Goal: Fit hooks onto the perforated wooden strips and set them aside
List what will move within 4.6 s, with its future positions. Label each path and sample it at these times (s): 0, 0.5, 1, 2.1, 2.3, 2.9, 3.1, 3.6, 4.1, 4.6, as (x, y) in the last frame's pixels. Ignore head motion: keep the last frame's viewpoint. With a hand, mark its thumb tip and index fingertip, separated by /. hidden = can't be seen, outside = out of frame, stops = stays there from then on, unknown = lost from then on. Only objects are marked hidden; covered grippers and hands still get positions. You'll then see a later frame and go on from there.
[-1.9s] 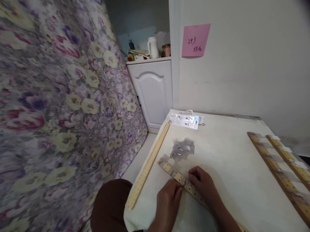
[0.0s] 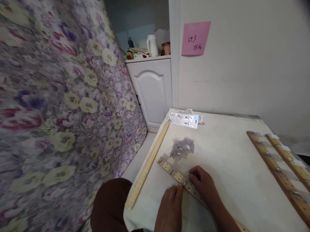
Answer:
clear adhesive hook: hidden hidden hidden hidden hidden hidden hidden hidden (172, 151) (188, 164)
left hand: (179, 204)/(185, 185) (177, 203)/(184, 185) (178, 201)/(185, 184) (178, 200)/(185, 185) (175, 202)/(182, 185) (177, 201)/(183, 189) (177, 201)/(182, 188) (173, 189)/(176, 190) (173, 191)/(175, 191) (173, 190)/(175, 193)
right hand: (192, 175)/(191, 175) (192, 175)/(190, 174) (188, 175)/(190, 175) (186, 178)/(188, 174) (190, 177)/(191, 172) (216, 216)/(212, 205) (215, 214)/(212, 206) (204, 182)/(203, 184) (175, 152)/(174, 152) (189, 164)/(192, 168)

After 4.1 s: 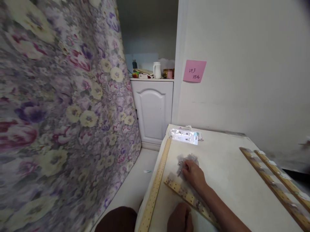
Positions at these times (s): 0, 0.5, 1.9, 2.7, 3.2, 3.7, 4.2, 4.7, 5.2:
clear adhesive hook: (181, 169) (203, 181) (216, 212) stops
left hand: (188, 217)/(189, 216) (192, 214)/(193, 219) outside/(216, 221) outside/(220, 222) outside/(218, 222) outside/(219, 223) stops
right hand: (185, 170)/(184, 169) (206, 181)/(207, 186) (218, 200)/(219, 207) (218, 201)/(219, 208) (218, 201)/(220, 208) (218, 201)/(220, 208) (218, 201)/(221, 209) (218, 201)/(220, 209) (218, 203)/(218, 208)

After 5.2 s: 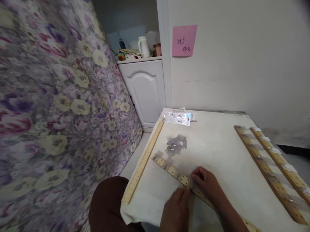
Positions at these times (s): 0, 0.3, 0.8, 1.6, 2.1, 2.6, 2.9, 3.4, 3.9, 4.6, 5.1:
clear adhesive hook: (191, 183) (191, 183) (191, 183) (193, 183) (193, 183) (194, 182) (194, 183) (200, 182) stops
clear adhesive hook: hidden hidden hidden hidden hidden hidden hidden hidden (170, 145) (173, 145) (186, 146)
left hand: (184, 206)/(191, 190) (183, 205)/(191, 189) (183, 205)/(190, 190) (181, 206)/(190, 186) (182, 206)/(191, 186) (182, 202)/(190, 185) (181, 202)/(190, 185) (180, 178)/(184, 175) (168, 146)/(169, 148) (172, 145)/(171, 147) (185, 147)/(185, 150)
right hand: (194, 175)/(194, 179) (192, 176)/(194, 178) (192, 179)/(195, 179) (201, 175)/(199, 174) (214, 184)/(211, 183) (202, 186)/(200, 180) (199, 185)/(199, 178) (207, 183)/(205, 178) (206, 183)/(203, 178) (207, 183)/(204, 179) (208, 182)/(205, 178)

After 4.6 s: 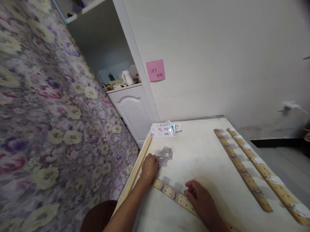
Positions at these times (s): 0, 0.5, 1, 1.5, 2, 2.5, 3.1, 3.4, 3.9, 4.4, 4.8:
clear adhesive hook: (158, 159) (166, 158) (188, 179) (188, 195) (189, 199) (191, 196) (192, 206) (194, 214) (192, 204) (191, 203) (191, 202)
left hand: (158, 160)/(157, 161) (165, 160)/(165, 163) (187, 185)/(186, 187) (182, 186)/(182, 183) (182, 192)/(180, 197) (181, 193)/(180, 200) (185, 201)/(184, 209) (189, 201)/(191, 205) (184, 218)/(187, 222) outside/(188, 212) outside/(191, 211)
right hand: (188, 192)/(187, 188) (189, 191)/(187, 188) (190, 184)/(188, 183) (190, 192)/(189, 198) (192, 197)/(189, 197) (193, 193)/(194, 197) (193, 202)/(193, 200) (193, 205)/(192, 201) (198, 196)/(196, 195) stops

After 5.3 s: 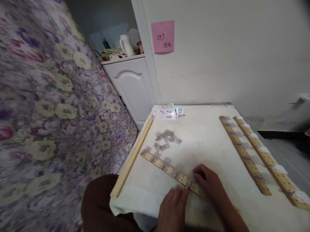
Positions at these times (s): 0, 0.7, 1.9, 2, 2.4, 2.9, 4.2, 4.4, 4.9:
clear adhesive hook: hidden hidden hidden hidden hidden (164, 147) (164, 147) (164, 146) (171, 154)
left hand: (182, 206)/(189, 188) (182, 206)/(189, 188) (182, 205)/(189, 187) (182, 205)/(190, 187) (182, 204)/(189, 188) (178, 204)/(187, 187) (158, 148)/(160, 148) (159, 147)/(161, 147) (165, 155)/(168, 157)
right hand: (196, 174)/(195, 175) (197, 175)/(195, 175) (192, 179)/(194, 176) (192, 180)/(194, 175) (193, 181)/(194, 176) (196, 175)/(195, 173) (195, 173)/(194, 172) (194, 172)/(194, 172) (201, 169)/(199, 168)

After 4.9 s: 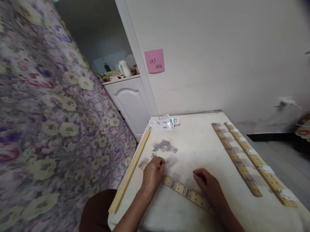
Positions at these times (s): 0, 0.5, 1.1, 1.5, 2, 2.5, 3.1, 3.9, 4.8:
clear adhesive hook: (167, 164) (190, 179) (204, 199) (205, 200) stops
left hand: (162, 165)/(164, 167) (183, 187)/(186, 190) (196, 219)/(203, 220) (199, 224)/(205, 214) (198, 227)/(206, 209) (199, 227)/(206, 209) (198, 227)/(205, 208) (198, 227)/(205, 208) (200, 223)/(206, 207)
right hand: (195, 176)/(194, 176) (195, 177)/(194, 175) (207, 189)/(207, 192) (208, 190)/(207, 192) (210, 190)/(210, 193) (210, 191)/(210, 193) (211, 191)/(210, 193) (206, 195)/(207, 191) (207, 199)/(206, 190)

